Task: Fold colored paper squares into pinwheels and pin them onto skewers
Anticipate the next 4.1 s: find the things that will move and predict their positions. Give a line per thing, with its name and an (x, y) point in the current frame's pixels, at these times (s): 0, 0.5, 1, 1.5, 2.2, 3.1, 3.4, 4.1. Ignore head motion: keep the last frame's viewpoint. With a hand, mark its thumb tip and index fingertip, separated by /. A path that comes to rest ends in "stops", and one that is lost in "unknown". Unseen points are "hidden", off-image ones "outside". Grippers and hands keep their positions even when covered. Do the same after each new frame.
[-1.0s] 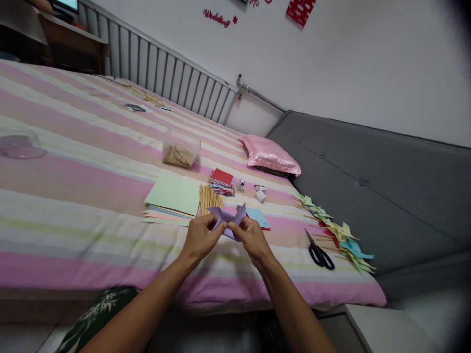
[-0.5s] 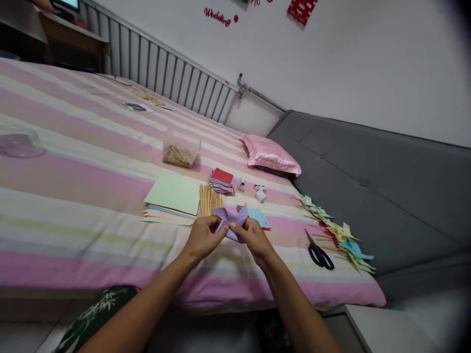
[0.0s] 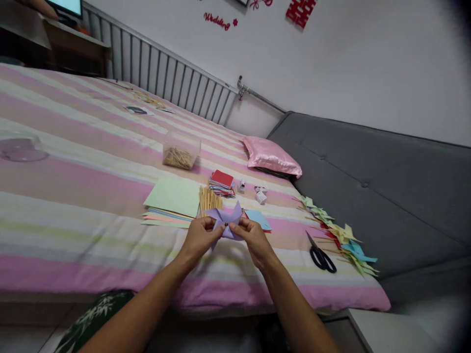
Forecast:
purple paper pinwheel: (226, 223) (255, 195) (254, 179) (253, 180) (266, 183) (250, 184) stops
left hand: (227, 226)/(222, 232) (218, 215)/(216, 220) (226, 206)/(220, 203) (222, 207)/(219, 211) (243, 177)/(243, 182) (234, 179)/(229, 188) stops
right hand: (231, 224)/(228, 224) (254, 196)/(252, 197) (256, 177)/(253, 178) (254, 179)/(252, 179) (266, 182)/(265, 183) (255, 186)/(257, 180) stops

